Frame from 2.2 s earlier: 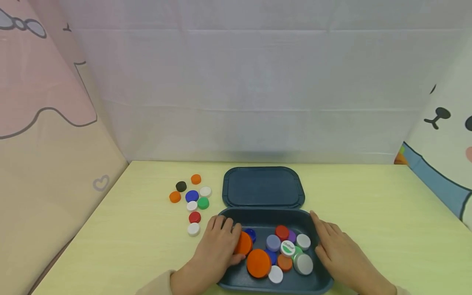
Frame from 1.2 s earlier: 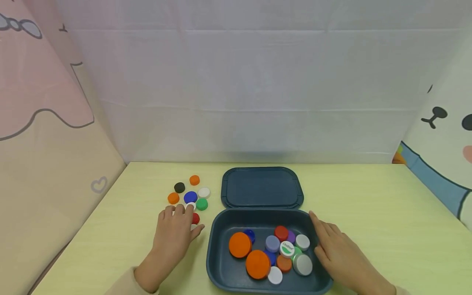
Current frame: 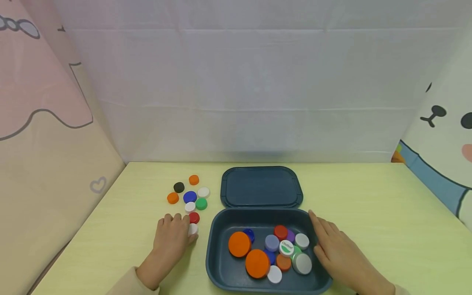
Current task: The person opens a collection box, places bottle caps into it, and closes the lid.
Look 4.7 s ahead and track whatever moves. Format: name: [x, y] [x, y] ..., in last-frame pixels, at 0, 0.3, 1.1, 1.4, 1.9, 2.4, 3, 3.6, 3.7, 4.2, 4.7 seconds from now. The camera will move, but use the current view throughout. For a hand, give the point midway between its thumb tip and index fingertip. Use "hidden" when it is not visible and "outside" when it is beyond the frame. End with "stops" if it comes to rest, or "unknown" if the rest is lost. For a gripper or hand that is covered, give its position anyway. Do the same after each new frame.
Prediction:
white bottle cap: [192, 229] [193, 228] [206, 217] [216, 217] [243, 227] [255, 238] [260, 243] stops
left hand: [190, 232] [190, 230] [203, 222] [212, 221] [240, 230] [252, 240] [253, 241] [231, 218] [224, 213] [194, 208] [191, 217]

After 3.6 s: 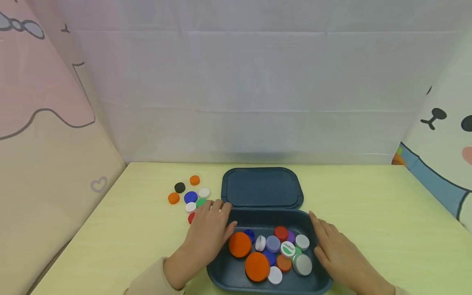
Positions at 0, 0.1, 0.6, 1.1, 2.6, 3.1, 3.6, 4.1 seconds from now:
red bottle cap: [192, 218] [192, 218] [193, 217] [195, 217] [204, 210] [224, 221] [234, 240] [237, 247]
left hand: [232, 218] [225, 214] [195, 208] [192, 217] [200, 214] [222, 225] [233, 242] [236, 249]

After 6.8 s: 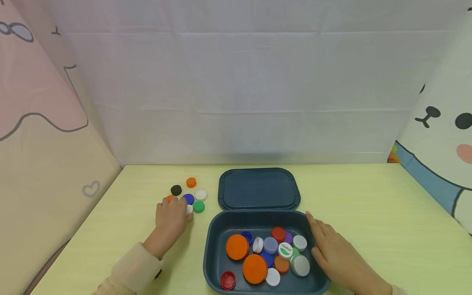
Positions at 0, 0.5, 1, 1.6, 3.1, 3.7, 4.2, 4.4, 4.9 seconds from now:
white bottle cap: [189, 209] [189, 208] [191, 208] [212, 208] [233, 250] [219, 269] stops
left hand: [186, 213] [186, 213] [188, 212] [208, 213] [229, 253] [213, 215] [197, 207] stops

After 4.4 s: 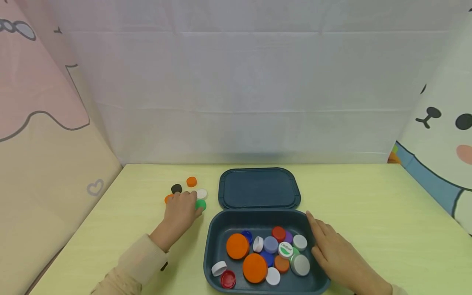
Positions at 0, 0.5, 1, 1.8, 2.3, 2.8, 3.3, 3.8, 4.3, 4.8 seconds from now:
green bottle cap: [201, 205] [201, 205] [200, 203] [222, 204] [264, 171] stops
left hand: [197, 208] [198, 208] [197, 206] [217, 210] [222, 210] [208, 198] [191, 197] [185, 199] stops

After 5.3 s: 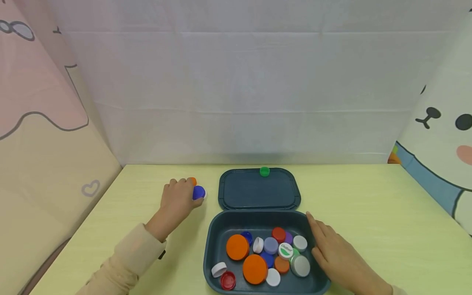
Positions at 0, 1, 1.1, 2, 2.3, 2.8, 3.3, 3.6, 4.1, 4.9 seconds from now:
blue bottle cap: [198, 193] [231, 231] stops
small orange bottle cap: [169, 200] [169, 200] [169, 200] [169, 200] [169, 200] [169, 200] [169, 200] [170, 199] [169, 199] [188, 195]
left hand: [195, 196] [229, 233] [228, 235] [227, 230] [214, 208] [182, 198] [166, 202] [166, 204] [166, 205] [185, 199]

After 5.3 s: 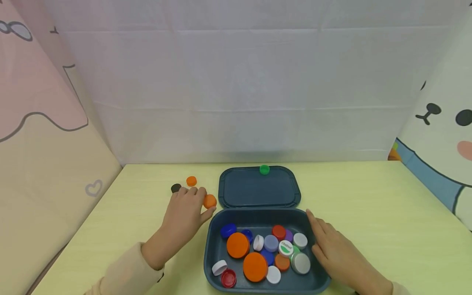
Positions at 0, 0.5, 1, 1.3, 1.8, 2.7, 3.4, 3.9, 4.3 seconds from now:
small orange bottle cap: [209, 201] [229, 225] [228, 237] [228, 240] [225, 245] [220, 254] stops
left hand: [207, 206] [227, 228] [226, 240] [224, 244] [225, 242] [202, 202] [194, 201] [196, 199] [198, 197]

